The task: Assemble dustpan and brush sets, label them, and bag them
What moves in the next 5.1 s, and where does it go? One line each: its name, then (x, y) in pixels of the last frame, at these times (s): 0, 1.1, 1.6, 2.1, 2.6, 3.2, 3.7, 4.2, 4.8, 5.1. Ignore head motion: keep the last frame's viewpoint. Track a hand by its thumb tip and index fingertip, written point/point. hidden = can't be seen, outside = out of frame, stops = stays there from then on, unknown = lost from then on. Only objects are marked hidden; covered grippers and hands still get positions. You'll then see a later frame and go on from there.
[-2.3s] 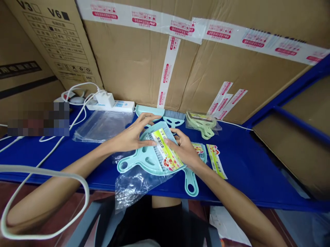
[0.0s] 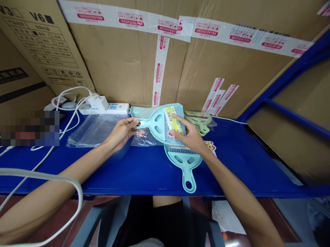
clear plastic bag: (152, 132) (152, 132) (153, 131) (157, 133) (167, 131) stops
right hand: (171, 130)/(171, 116) (172, 131)/(173, 119) (182, 118)/(193, 105) (183, 118)/(178, 120) (186, 117)/(184, 119) (190, 113)/(188, 118) (183, 120)/(193, 115) (180, 123)/(191, 118) (182, 121)/(190, 125) (183, 123)/(183, 123)

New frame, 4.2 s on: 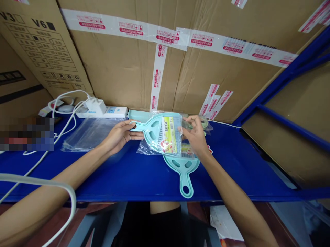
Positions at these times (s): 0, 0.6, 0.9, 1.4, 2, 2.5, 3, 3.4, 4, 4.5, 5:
teal dustpan and brush set with label: (161, 132) (161, 132) (160, 133) (161, 133) (162, 133) (182, 123) (203, 118) (198, 122) (194, 121) stops
clear plastic bag: (165, 136) (165, 136) (165, 136) (164, 136) (166, 135) (186, 123) (204, 119) (200, 121) (197, 121) stops
teal dustpan and brush set with label: (182, 164) (182, 164) (182, 164) (182, 164) (182, 164) (182, 164) (182, 164) (182, 164) (182, 164) (181, 160) (169, 163)
left hand: (138, 124)/(141, 124) (137, 124)/(141, 124) (137, 124)/(141, 124) (137, 124)/(141, 124) (139, 124)/(141, 124) (146, 126)/(151, 125) (147, 130)/(148, 131) (146, 131)/(148, 131) (145, 130)/(146, 130) (145, 131)/(148, 132) (146, 137)/(149, 136)
right hand: (177, 127)/(188, 123) (179, 125)/(187, 129) (180, 128)/(180, 127) (171, 134)/(168, 126) (186, 119)/(190, 116) (195, 117)/(197, 107) (202, 109)/(197, 111) (203, 113)/(203, 115) (200, 132)/(198, 127) (192, 180)/(178, 139) (178, 185)/(168, 137)

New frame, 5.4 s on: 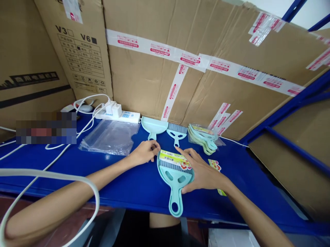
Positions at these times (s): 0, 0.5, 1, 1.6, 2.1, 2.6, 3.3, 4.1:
teal dustpan and brush set with label: (175, 174) (171, 170) (165, 174) (160, 170) (159, 170) (179, 142) (199, 132) (181, 165)
clear plastic bag: hidden hidden hidden hidden hidden (112, 138) (148, 169) (148, 198)
left hand: (159, 149)/(159, 151) (166, 152)/(163, 149) (169, 151)/(164, 149) (169, 153)/(163, 144) (167, 152)/(164, 142) (123, 132)/(117, 128) (155, 162)/(165, 143) (161, 171)/(161, 170)
right hand: (181, 193)/(176, 147) (173, 177)/(174, 141) (171, 163)/(166, 149) (174, 179)/(163, 157) (175, 189)/(165, 149) (187, 159)/(189, 130) (203, 146)/(210, 123) (197, 185)/(181, 148)

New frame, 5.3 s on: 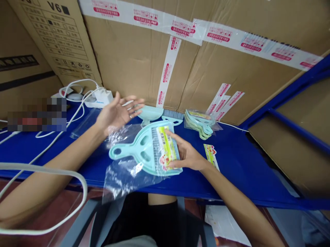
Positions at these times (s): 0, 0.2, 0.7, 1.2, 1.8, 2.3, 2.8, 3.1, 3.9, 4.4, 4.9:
teal dustpan and brush set with label: (154, 149) (169, 129) (169, 132) (170, 133) (173, 134) (173, 133) (172, 133) (172, 135) (170, 133) (170, 134) (224, 108)
clear plastic bag: (131, 165) (151, 130) (155, 134) (158, 134) (164, 135) (174, 136) (174, 137) (173, 140) (173, 138) (174, 138) (224, 109)
left hand: (122, 91)/(136, 101) (131, 99)/(142, 107) (148, 119)/(154, 118) (148, 120)/(155, 119) (150, 123)/(155, 122) (146, 119)/(152, 121) (148, 118)/(154, 120) (148, 119)/(154, 121) (148, 119)/(154, 121) (150, 121)/(154, 122) (153, 121)/(161, 122)
right hand: (170, 169)/(163, 130) (177, 148)/(182, 115) (177, 150)/(180, 117) (176, 148)/(181, 118) (189, 126)/(183, 125) (190, 128)/(192, 123) (189, 129)/(186, 128) (182, 140)/(177, 130) (179, 137)/(180, 126) (186, 129)/(194, 119) (226, 100)/(223, 96)

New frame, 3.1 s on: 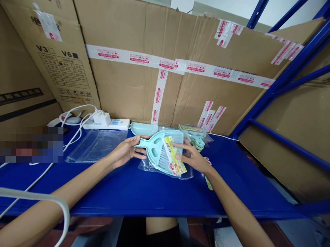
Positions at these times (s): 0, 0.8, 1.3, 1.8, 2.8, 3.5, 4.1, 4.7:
teal dustpan and brush set with label: (165, 151) (164, 149) (164, 150) (210, 122) (188, 133) stops
clear plastic bag: (167, 155) (167, 153) (169, 153) (210, 124) (191, 132) stops
teal dustpan: (144, 130) (144, 130) (144, 130) (144, 130) (143, 130) (147, 132) (159, 154) (161, 163)
small teal brush: (166, 134) (166, 134) (166, 134) (166, 134) (166, 134) (177, 130) (173, 150) (169, 153)
left hand: (143, 137)/(149, 138) (144, 137)/(149, 138) (145, 138)/(149, 139) (148, 138)/(155, 138) (143, 144)/(143, 142) (140, 147)/(137, 148) (135, 158)/(132, 158) (138, 163)/(136, 162)
right hand: (175, 154)/(171, 145) (173, 151)/(173, 141) (178, 143)/(186, 133) (211, 115)/(208, 111) (192, 135)/(191, 130) (191, 129)/(190, 128) (183, 134)/(182, 135) (167, 187)/(166, 134)

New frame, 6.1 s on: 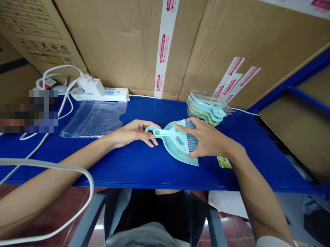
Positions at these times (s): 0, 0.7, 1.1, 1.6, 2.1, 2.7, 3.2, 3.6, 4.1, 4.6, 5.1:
teal dustpan: (176, 143) (175, 139) (182, 146) (177, 144) (176, 140) (170, 136) (167, 134) (165, 140) (171, 143) (172, 146) (172, 145)
small teal brush: (178, 137) (178, 138) (174, 141) (170, 141) (170, 139) (168, 134) (166, 133) (163, 140) (170, 141) (171, 145) (171, 144)
yellow-green label card: (224, 161) (224, 161) (224, 161) (224, 161) (224, 161) (224, 161) (224, 153) (223, 154) (220, 156) (194, 139) (180, 134)
left hand: (157, 137)/(162, 131) (156, 140)/(160, 131) (162, 140)/(165, 136) (163, 136)/(161, 134) (161, 133)/(160, 131) (155, 129)/(154, 127) (152, 131)/(149, 132) (145, 129)/(157, 127) (156, 145)/(162, 137) (158, 150)/(166, 142) (147, 132)/(163, 130)
right hand: (189, 152)/(174, 125) (190, 153)/(176, 126) (183, 157)/(168, 128) (176, 159)/(165, 128) (179, 157)/(169, 125) (187, 147)/(179, 121) (216, 141)/(206, 135) (221, 147)/(213, 139) (220, 145)/(213, 140) (194, 133)/(191, 128) (177, 132)/(183, 136)

